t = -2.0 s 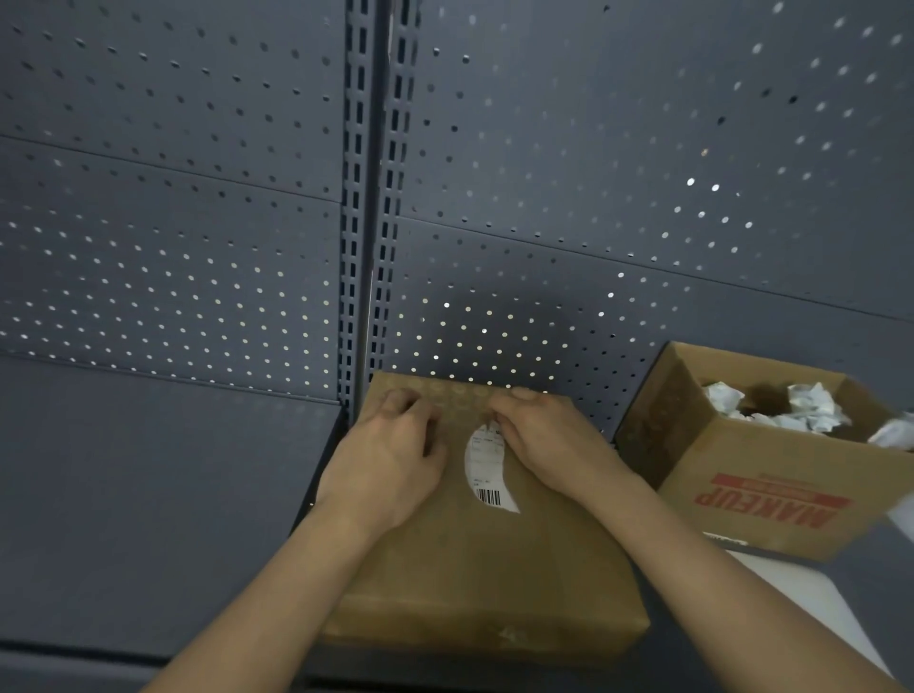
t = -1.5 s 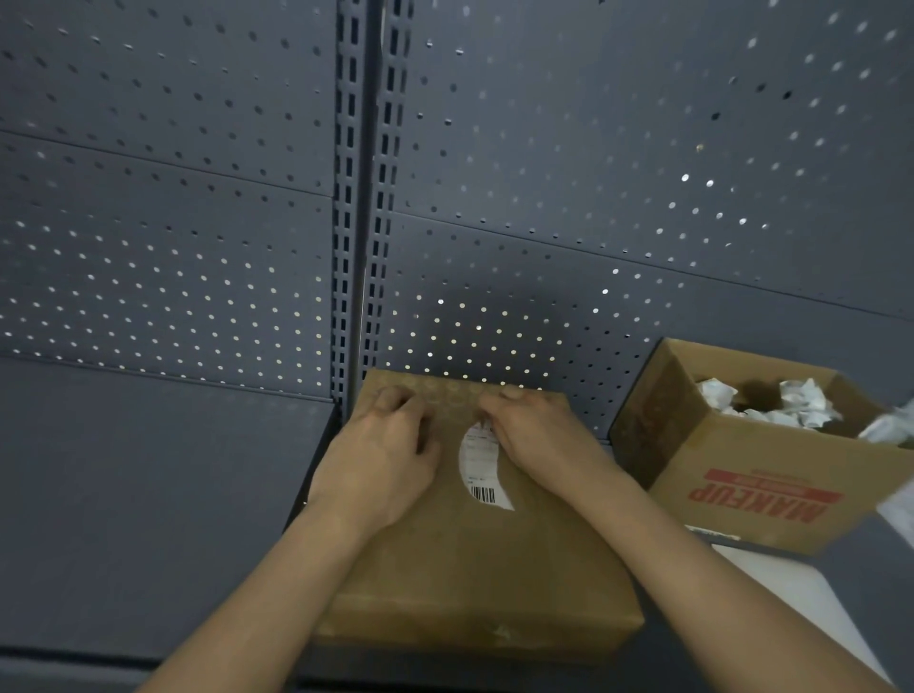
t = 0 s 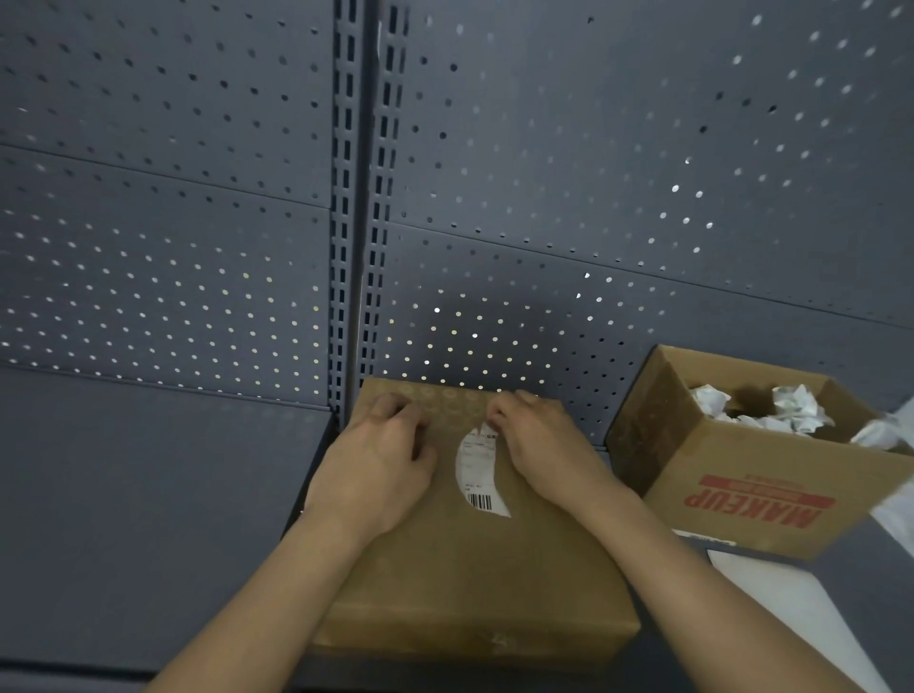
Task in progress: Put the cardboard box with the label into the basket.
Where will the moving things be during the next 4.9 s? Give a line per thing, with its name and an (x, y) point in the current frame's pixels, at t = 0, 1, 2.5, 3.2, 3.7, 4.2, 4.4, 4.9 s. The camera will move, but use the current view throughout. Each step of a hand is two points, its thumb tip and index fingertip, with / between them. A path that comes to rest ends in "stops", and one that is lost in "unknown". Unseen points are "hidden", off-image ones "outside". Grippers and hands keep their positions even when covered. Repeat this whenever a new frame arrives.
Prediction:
right hand: (502, 416)/(496, 423) (497, 422)/(480, 415) (494, 420)/(478, 418) (487, 420)/(486, 422) (496, 421)/(493, 435) (493, 429)/(489, 435) (500, 425)/(497, 438) (504, 431)/(506, 439)

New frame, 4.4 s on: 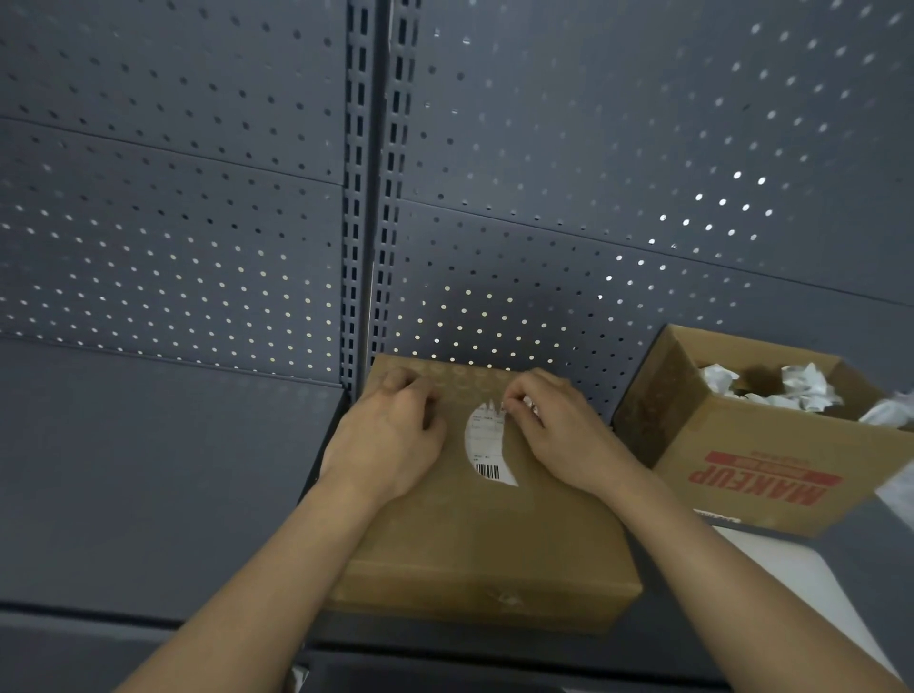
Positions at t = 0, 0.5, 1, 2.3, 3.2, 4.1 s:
crumpled white label scraps: (530, 407) (542, 409) (559, 402) (532, 401) hidden hidden
right hand: (508, 400)/(504, 412) (512, 405)/(513, 412) (540, 397)/(528, 391) (505, 399)/(496, 404) (509, 401)/(497, 412) (522, 403)/(515, 419)

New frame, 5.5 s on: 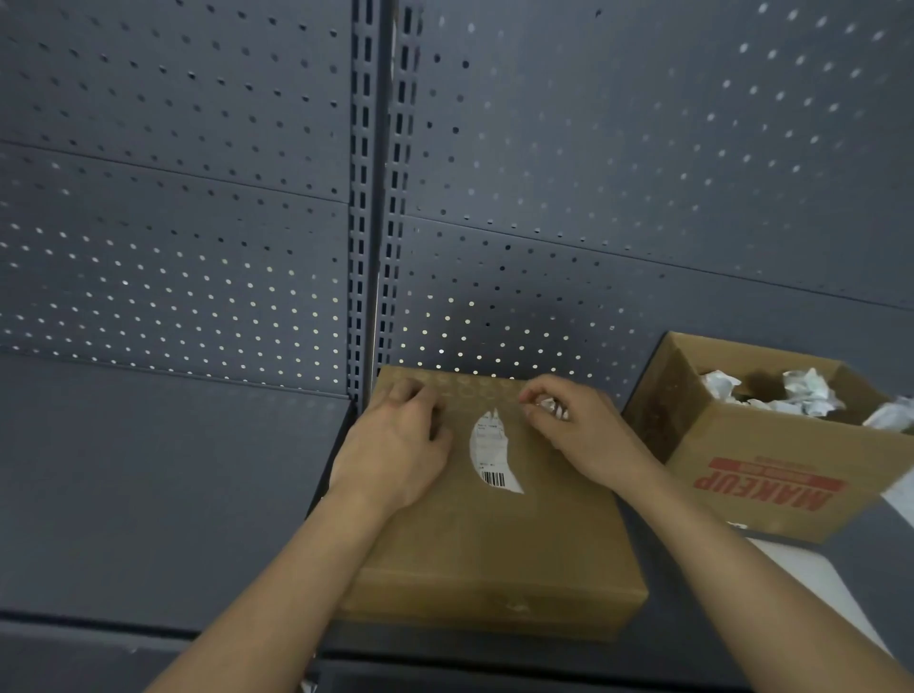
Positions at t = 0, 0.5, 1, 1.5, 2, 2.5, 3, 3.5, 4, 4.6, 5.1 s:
crumpled white label scraps: (551, 407) (517, 407) (520, 408) hidden hidden hidden hidden (517, 411) (528, 413) (539, 430) (540, 435)
right hand: (525, 405)/(519, 407) (504, 405)/(495, 409) (505, 403)/(500, 414) (503, 407)/(495, 416) (496, 411)/(496, 415) (506, 402)/(503, 411) (495, 404)/(496, 410) (506, 413)/(506, 426) (495, 421)/(485, 399) (502, 414)/(505, 425) (502, 422)/(511, 428)

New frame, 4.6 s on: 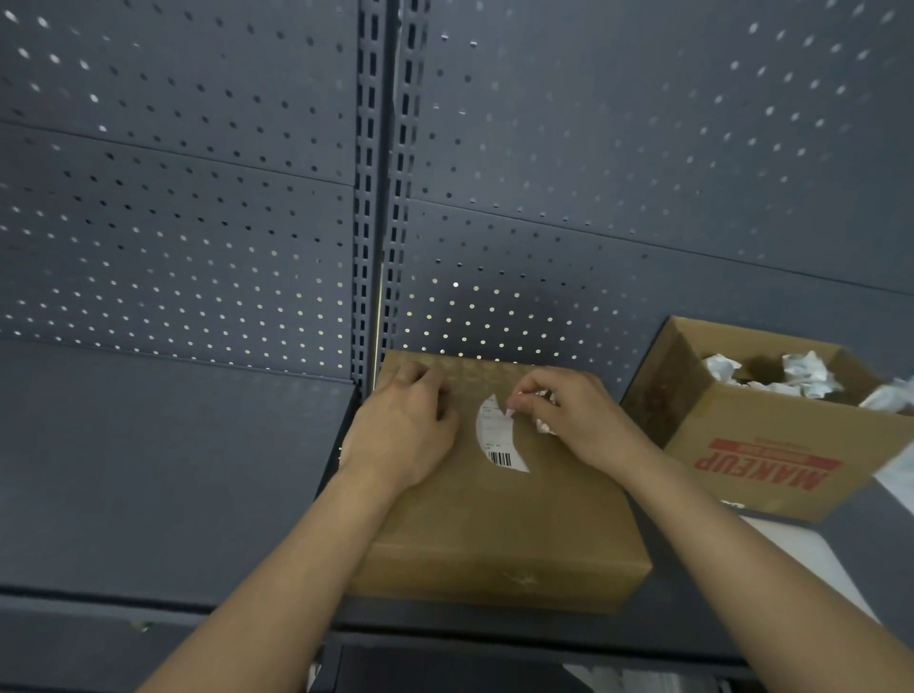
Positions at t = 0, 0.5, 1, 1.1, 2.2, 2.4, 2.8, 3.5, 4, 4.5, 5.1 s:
crumpled white label scraps: (544, 412) (546, 417) (552, 410) (556, 410) (753, 382) (748, 365) (726, 359) (720, 366) (717, 367) (720, 363) (725, 368)
right hand: (507, 397)/(510, 408) (508, 404)/(516, 410) (532, 394)/(542, 399) (539, 392)/(547, 393) (752, 335)/(761, 308) (754, 327)/(773, 295) (727, 349)/(738, 345) (718, 368)/(738, 371) (726, 362)/(723, 374) (728, 364)/(733, 355) (728, 359)/(730, 413)

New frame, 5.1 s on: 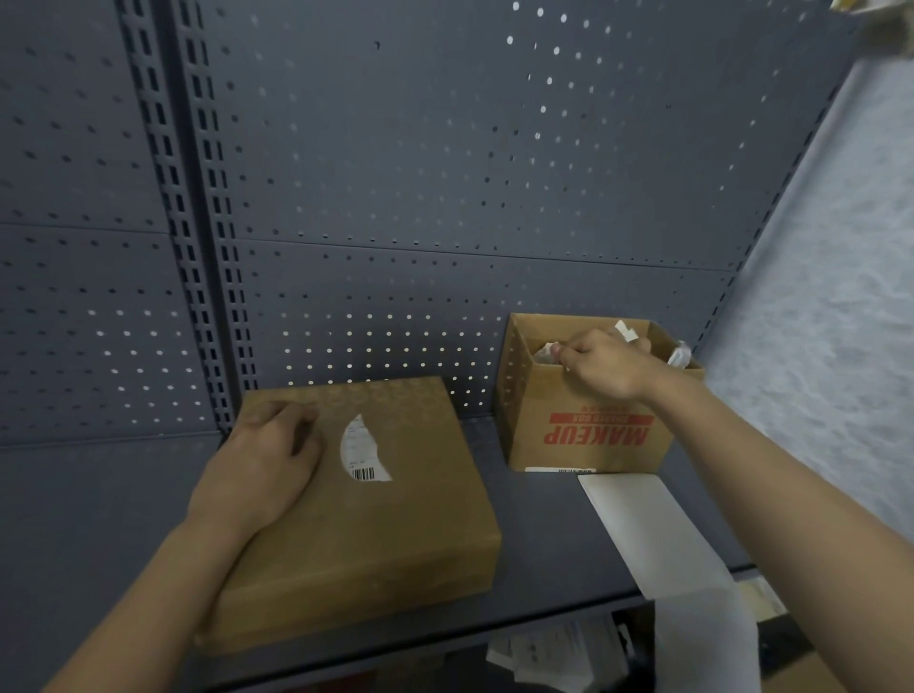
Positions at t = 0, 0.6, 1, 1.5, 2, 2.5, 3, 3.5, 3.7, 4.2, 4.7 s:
right hand: (552, 343)/(559, 389) (558, 345)/(551, 352) (554, 348)/(567, 346) (551, 343)/(557, 320) (554, 315)/(547, 310) (385, 404)/(382, 411) (366, 407)/(367, 412) (379, 414)/(369, 415) (379, 414)/(370, 415) (372, 410)/(362, 411) (391, 424)/(375, 423)

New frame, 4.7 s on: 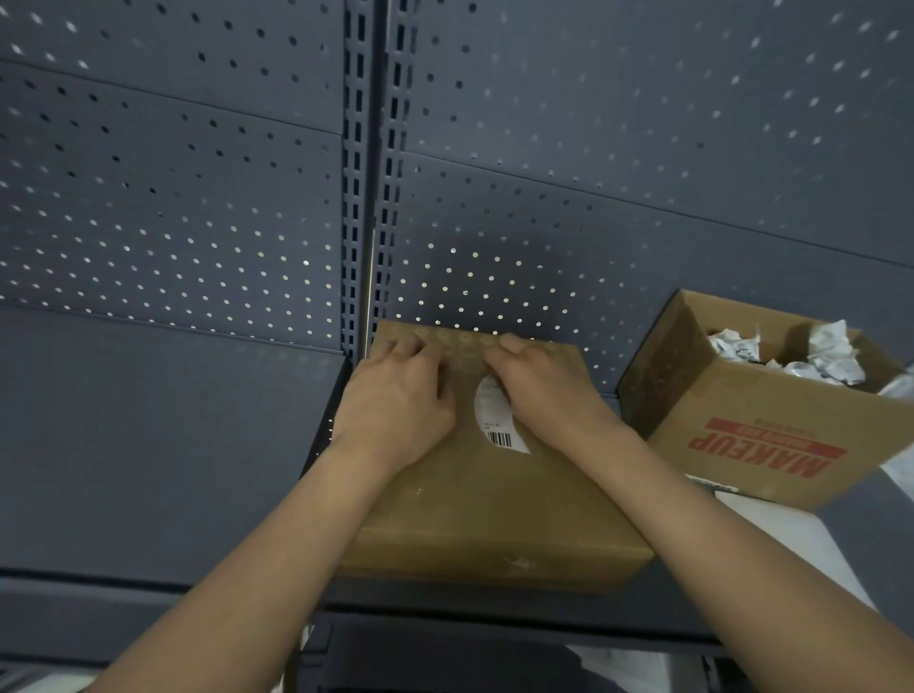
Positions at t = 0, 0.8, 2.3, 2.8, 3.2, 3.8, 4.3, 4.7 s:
right hand: (519, 384)/(504, 380) (490, 365)/(497, 369) (490, 371)/(487, 374) (496, 360)/(500, 360) (501, 363)/(498, 371) (492, 376)/(495, 380) (493, 376)/(502, 384) (482, 372)/(507, 387)

